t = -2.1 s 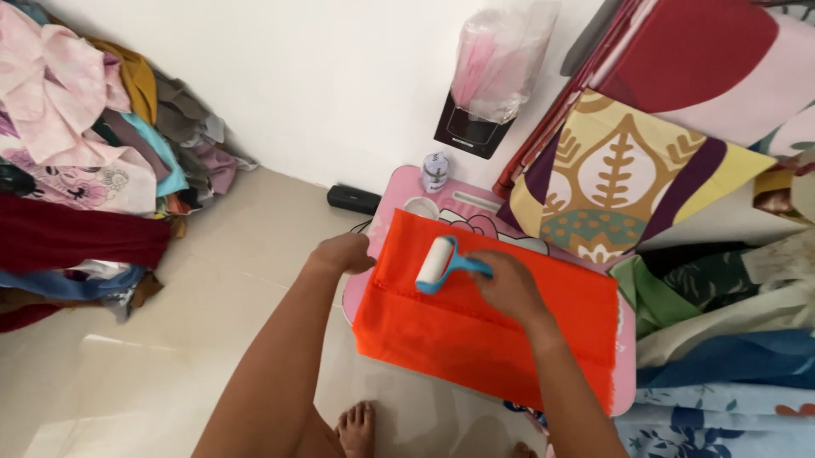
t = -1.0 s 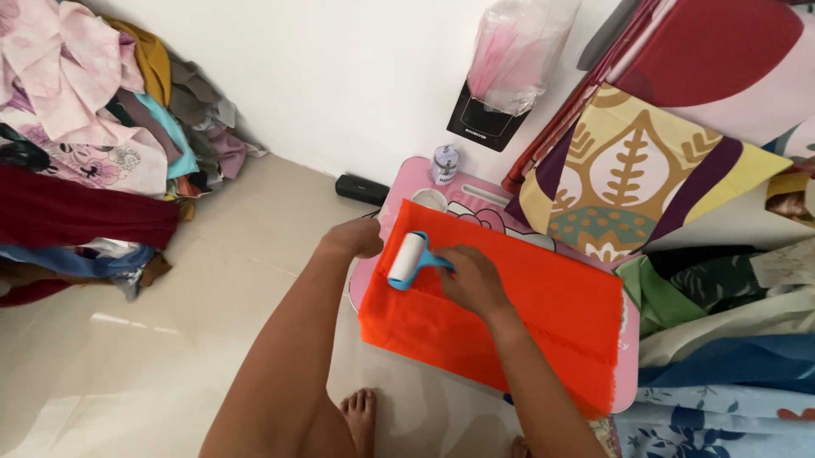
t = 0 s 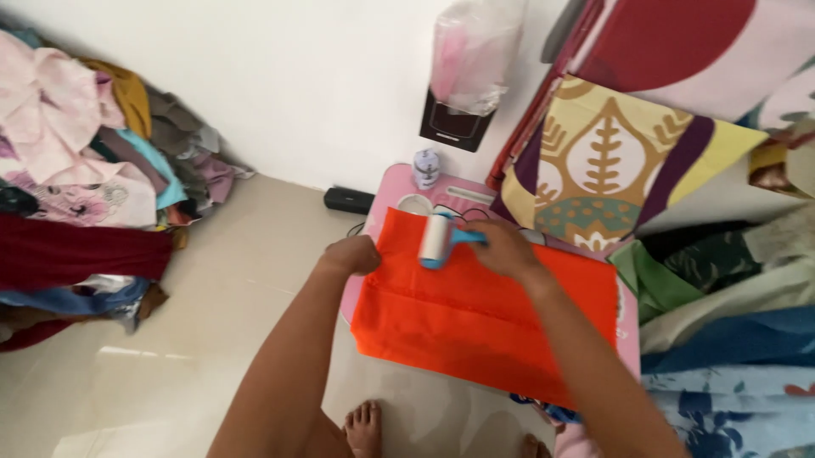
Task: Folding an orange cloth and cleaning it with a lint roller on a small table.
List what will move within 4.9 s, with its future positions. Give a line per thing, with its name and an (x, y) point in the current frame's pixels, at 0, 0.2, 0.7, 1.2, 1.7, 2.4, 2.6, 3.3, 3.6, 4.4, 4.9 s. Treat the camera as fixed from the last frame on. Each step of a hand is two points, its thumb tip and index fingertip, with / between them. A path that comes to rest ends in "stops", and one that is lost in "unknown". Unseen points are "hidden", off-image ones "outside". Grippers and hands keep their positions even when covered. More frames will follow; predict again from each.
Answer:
blue lint roller: (446, 239) (545, 260) (553, 272) (417, 254) (602, 307) (623, 284) (622, 289) (422, 230) (399, 220) (416, 263) (388, 253)
left hand: (379, 259)/(371, 256) (379, 261)/(367, 260) (381, 264)/(367, 262) (377, 262)/(369, 255) (374, 281)/(370, 252) (371, 284)/(367, 255) (373, 283)/(368, 254) (374, 264)/(362, 249) (383, 278)/(359, 250) (367, 286)/(360, 238) (357, 268)/(353, 246)
right hand: (470, 243)/(462, 228) (575, 268)/(564, 250) (581, 284)/(575, 266) (441, 268)/(433, 248) (636, 318)/(625, 297) (655, 290)/(645, 273) (656, 296)/(647, 278) (444, 241)/(439, 227) (421, 228)/(412, 216) (439, 275)/(431, 259) (410, 262)/(401, 250)

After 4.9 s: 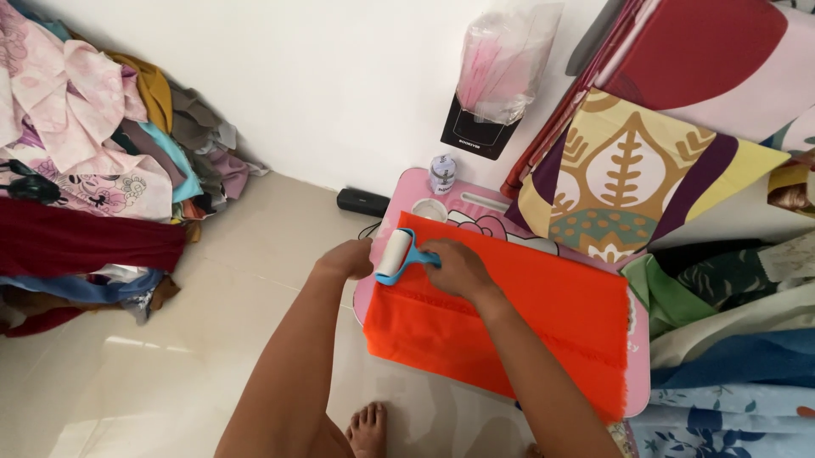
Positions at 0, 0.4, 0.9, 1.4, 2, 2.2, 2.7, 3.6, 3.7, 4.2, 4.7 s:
blue lint roller: (405, 256) (401, 254) (431, 252) (407, 257) (474, 243) (581, 274) (541, 281) (540, 288) (501, 273) (418, 236) (424, 239)
left hand: (371, 269)/(368, 247) (371, 267)/(367, 252) (363, 255)/(357, 229) (369, 247)/(361, 229) (400, 267)/(412, 257) (389, 270)/(404, 255) (387, 269)/(397, 245) (386, 264)/(396, 247) (386, 261)/(394, 246) (372, 264)/(369, 244) (372, 263)/(367, 247)
right hand: (427, 265)/(418, 253) (422, 262)/(413, 253) (457, 269)/(450, 250) (429, 268)/(420, 257) (499, 251)/(493, 237) (613, 284)/(602, 266) (571, 295)/(563, 276) (569, 304)/(562, 285) (528, 285)/(519, 268) (439, 242)/(429, 231) (445, 248)/(439, 232)

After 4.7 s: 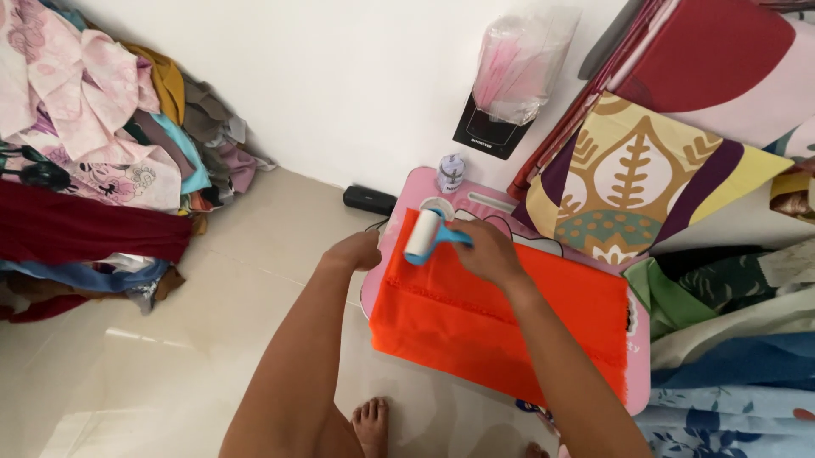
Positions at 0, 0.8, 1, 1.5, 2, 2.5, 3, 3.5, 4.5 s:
blue lint roller: (433, 235) (463, 240) (531, 258) (625, 303) (548, 304) (678, 347) outside outside outside
left hand: (380, 258)/(374, 243) (400, 259)/(406, 237) (395, 273)/(407, 241) (393, 278)/(406, 243) (394, 277)/(405, 242) (395, 271)/(389, 235) (374, 249)/(359, 218) (368, 258)/(354, 226) (402, 297)/(339, 258)
right hand: (454, 244)/(448, 228) (484, 249)/(477, 233) (557, 268)/(549, 251) (657, 316)/(650, 297) (577, 316)/(565, 301) (713, 363)/(698, 339) outside outside (645, 440)/(655, 445)

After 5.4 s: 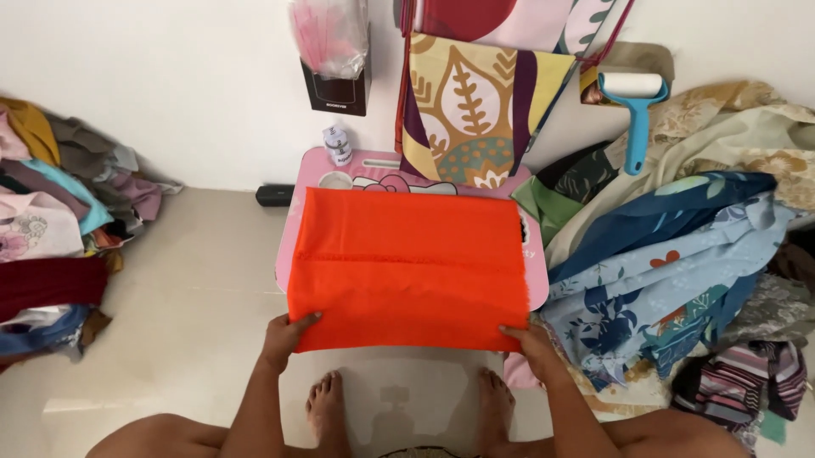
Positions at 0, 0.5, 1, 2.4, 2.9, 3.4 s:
orange cloth: (410, 270) (411, 270) (409, 253) (416, 220) (412, 232) (412, 232)
left hand: (320, 314)/(314, 322) (303, 329)/(294, 325) (278, 293)/(286, 281) (303, 179)/(297, 176) (258, 245)/(242, 225) (301, 374)/(285, 355)
right hand: (497, 325)/(499, 321) (504, 332)/(518, 329) (534, 295)/(535, 290) (528, 203)/(530, 201) (529, 241)/(530, 220) (533, 326)/(533, 318)

